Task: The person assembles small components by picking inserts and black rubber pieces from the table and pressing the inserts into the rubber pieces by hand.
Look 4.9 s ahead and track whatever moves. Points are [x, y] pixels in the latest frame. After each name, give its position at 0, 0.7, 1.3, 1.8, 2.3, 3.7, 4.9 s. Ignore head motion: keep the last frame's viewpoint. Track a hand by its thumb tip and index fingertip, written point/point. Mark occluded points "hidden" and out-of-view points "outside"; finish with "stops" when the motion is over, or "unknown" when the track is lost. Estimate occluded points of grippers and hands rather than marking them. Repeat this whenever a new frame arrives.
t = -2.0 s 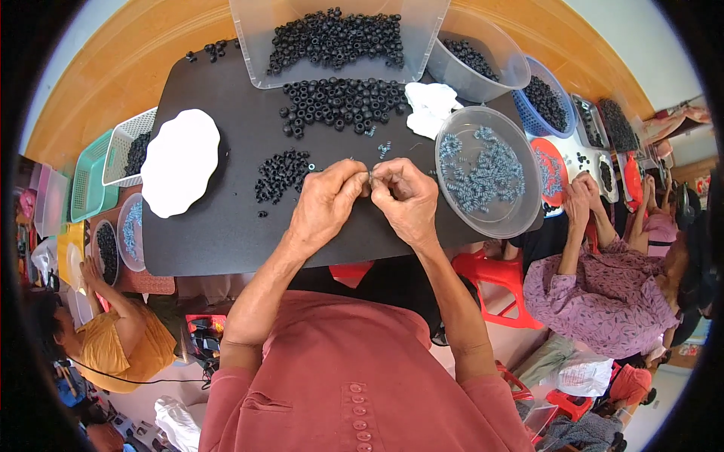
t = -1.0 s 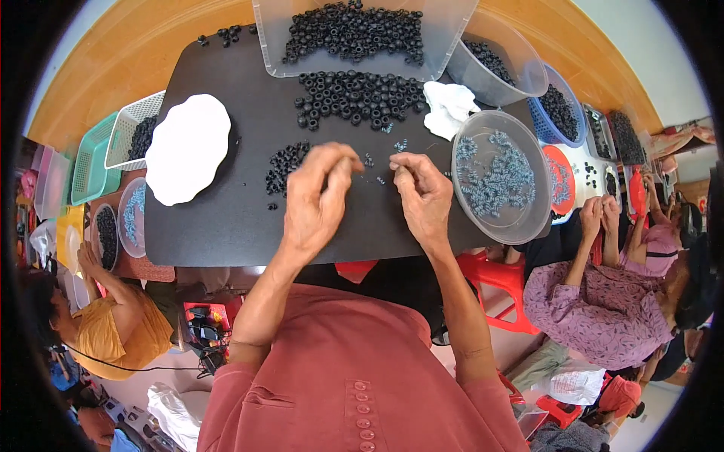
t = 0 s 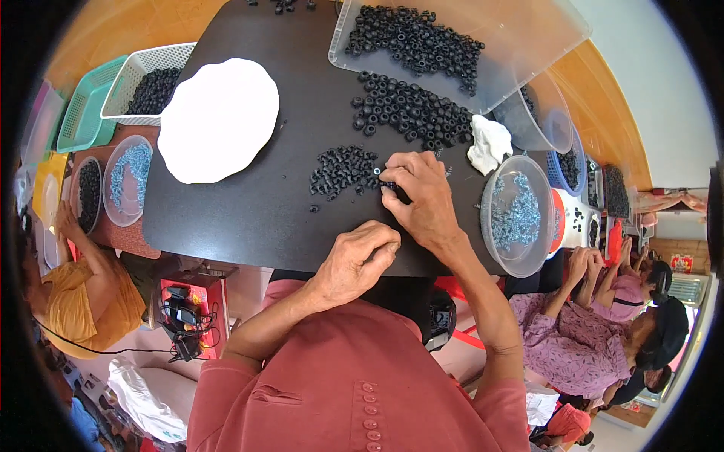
black rubber ring: hidden [372, 136] [391, 186] [389, 238] [382, 234] [383, 236] [380, 221]
small blue metal insert: hidden hidden hidden hidden hidden [384, 233] [382, 219]
left hand: [391, 248]/[393, 246] [388, 247]/[390, 245] [376, 225]/[379, 213] [381, 244]/[386, 230] [377, 243]/[385, 232] [376, 244]/[386, 231] [377, 228]/[379, 215]
right hand: [387, 194]/[387, 180] [377, 141]/[371, 127] [393, 195]/[392, 176] [393, 246]/[396, 228] [396, 233]/[395, 224] [392, 233]/[390, 229] [387, 225]/[388, 217]

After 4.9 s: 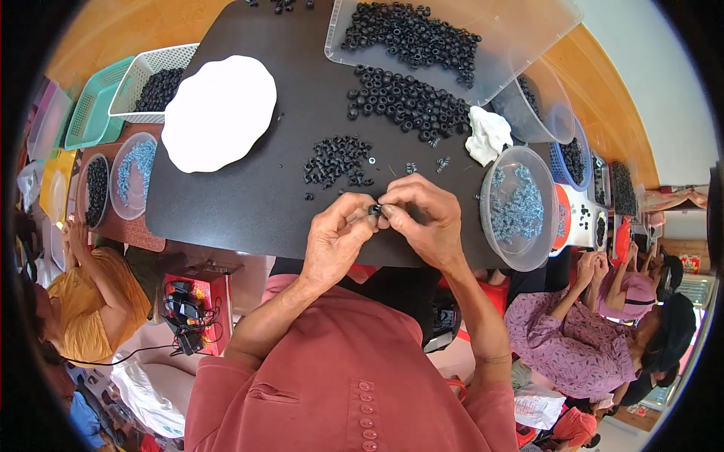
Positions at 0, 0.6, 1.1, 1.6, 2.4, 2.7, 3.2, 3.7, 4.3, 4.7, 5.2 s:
black rubber ring: [374, 210] [373, 214] [380, 216] [380, 216] [385, 219] [382, 218] [388, 220] [386, 221] [383, 221] [384, 222] [388, 224]
small blue metal insert: [377, 208] [379, 211] [382, 214] [383, 216] [383, 218] [383, 218] [384, 220] [385, 221] stops
left hand: [372, 217]/[374, 204] [370, 223]/[374, 211] [373, 227]/[380, 212] [374, 225]/[380, 213] [380, 230]/[384, 215] [377, 228]/[383, 215] [380, 223]/[392, 216] [374, 220]/[387, 215] [370, 217]/[382, 209] [364, 214]/[382, 213] [378, 231]/[386, 220]
right hand: [382, 215]/[382, 205] [380, 218]/[377, 209] [393, 221]/[393, 213] [391, 214]/[387, 207] [394, 217]/[395, 209] [390, 223]/[390, 213] [396, 222]/[394, 211] [389, 232]/[389, 213] [384, 231]/[388, 217] [388, 230]/[391, 218] [395, 214]/[395, 209]

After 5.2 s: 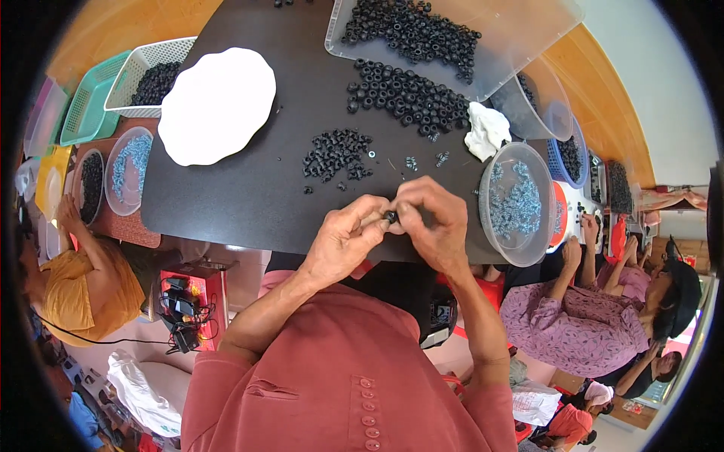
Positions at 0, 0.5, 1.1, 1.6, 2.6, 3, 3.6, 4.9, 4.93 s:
black rubber ring: [390, 216] [394, 227] [378, 209] [377, 208] [386, 204] [392, 207] [389, 205] hidden hidden
small black plug: hidden [368, 176] [390, 208] [383, 208] hidden hidden hidden hidden hidden
left hand: [380, 223]/[387, 212] [384, 234]/[394, 223] [373, 217]/[380, 205] [371, 216]/[377, 205] [377, 209]/[387, 200] [383, 209]/[392, 204] [379, 205]/[389, 202] [366, 248]/[370, 244] [365, 249]/[368, 245]
right hand: [397, 206]/[397, 200] [377, 182]/[374, 170] [393, 217]/[390, 204] [389, 214]/[385, 200] [391, 217]/[394, 193] [387, 218]/[398, 194] [383, 210]/[394, 189] [357, 193]/[354, 181] [350, 195]/[347, 184]

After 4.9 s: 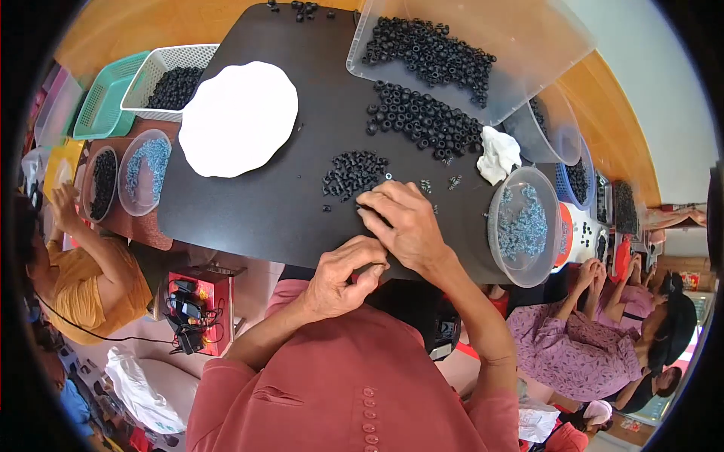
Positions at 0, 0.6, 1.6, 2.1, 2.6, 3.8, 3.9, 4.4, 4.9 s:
black rubber ring: hidden hidden hidden [423, 145] [415, 182] [381, 228] [382, 228] [385, 227] [386, 222]
small black plug: [359, 206] hidden [409, 211] stops
left hand: [379, 266]/[382, 263] [381, 245]/[387, 245] [395, 233]/[401, 233] [397, 236]/[404, 235] [392, 216]/[399, 215] [378, 234]/[381, 226] [379, 236]/[382, 228] [381, 235]/[383, 228] [382, 229]/[386, 220]
right hand: [367, 214]/[365, 202] [408, 221]/[409, 209] [414, 181]/[412, 171] [423, 153]/[425, 140] [417, 193]/[422, 177] [427, 201]/[426, 188] [433, 191]/[432, 179] [420, 184]/[420, 176] [437, 195]/[436, 186]

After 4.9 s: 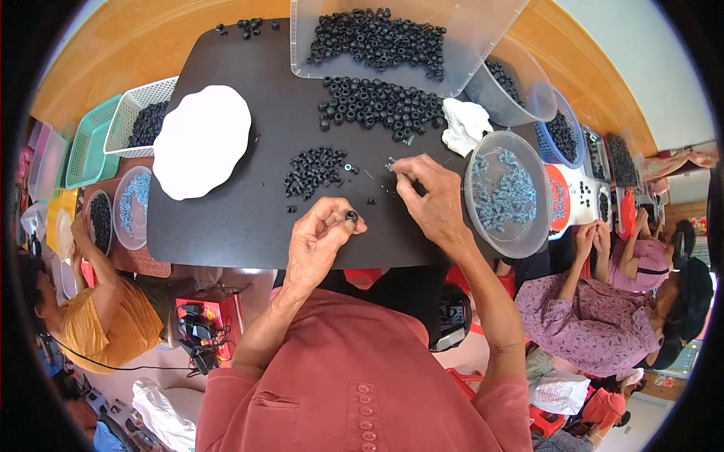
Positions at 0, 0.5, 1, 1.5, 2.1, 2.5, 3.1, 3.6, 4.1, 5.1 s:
black rubber ring: [352, 216] [355, 218] [354, 218] [353, 214] [358, 216] [347, 223] [349, 218] [362, 216] [375, 216] [377, 213]
small black plug: [371, 201] [371, 201] [371, 201] [371, 201] [371, 201] [371, 201] [369, 202] [368, 215] hidden hidden
small blue metal insert: hidden hidden hidden [369, 187] [360, 215] [347, 222] [350, 217] hidden hidden hidden
left hand: [349, 223]/[351, 214] [352, 225]/[350, 223] [353, 227]/[355, 218] [352, 223]/[353, 212] [355, 227]/[357, 214] [345, 227]/[349, 221] [349, 225]/[351, 220] [360, 228]/[361, 222] [367, 222]/[376, 214] [367, 211]/[378, 209]
right hand: [401, 180]/[398, 171] [389, 171]/[382, 161] [383, 187]/[377, 172] [377, 195]/[374, 187] [367, 216]/[367, 211] [395, 199]/[392, 189] [371, 207]/[367, 197] [376, 219]/[370, 207] [381, 227]/[377, 206] [375, 219]/[377, 199]

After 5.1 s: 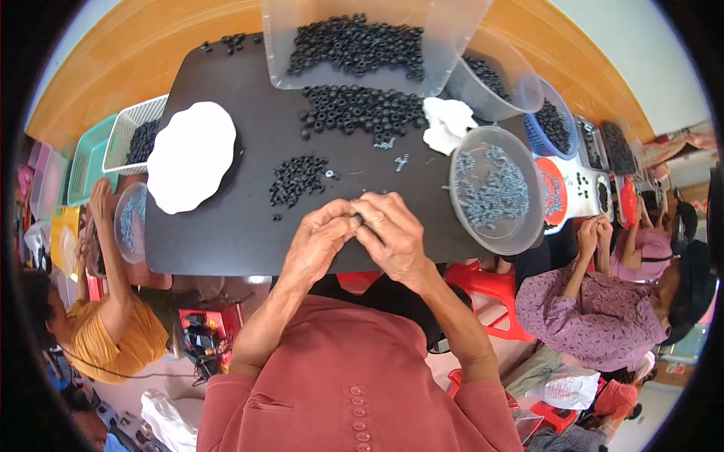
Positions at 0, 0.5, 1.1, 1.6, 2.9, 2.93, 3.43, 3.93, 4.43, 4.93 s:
black rubber ring: [359, 218] [513, 67] hidden hidden hidden hidden hidden hidden hidden hidden
black rubber ring: hidden hidden [351, 139] [357, 161] [343, 218] [344, 218] [333, 205] [352, 215] stops
left hand: [349, 217]/[360, 214] [357, 220]/[369, 227] [361, 225]/[371, 230] [351, 221]/[360, 220] [341, 224]/[349, 218] [341, 223]/[348, 217] [324, 209]/[339, 204] [339, 214]/[353, 210] [341, 217]/[352, 210] [346, 218]/[355, 208]
right hand: [357, 224]/[356, 204] [510, 72]/[517, 58] [358, 147]/[349, 132] [364, 172]/[358, 157] [391, 163]/[392, 160] [391, 158]/[391, 155] [363, 185]/[360, 170] [358, 222]/[352, 203] [387, 196]/[384, 185] [368, 202]/[369, 197]

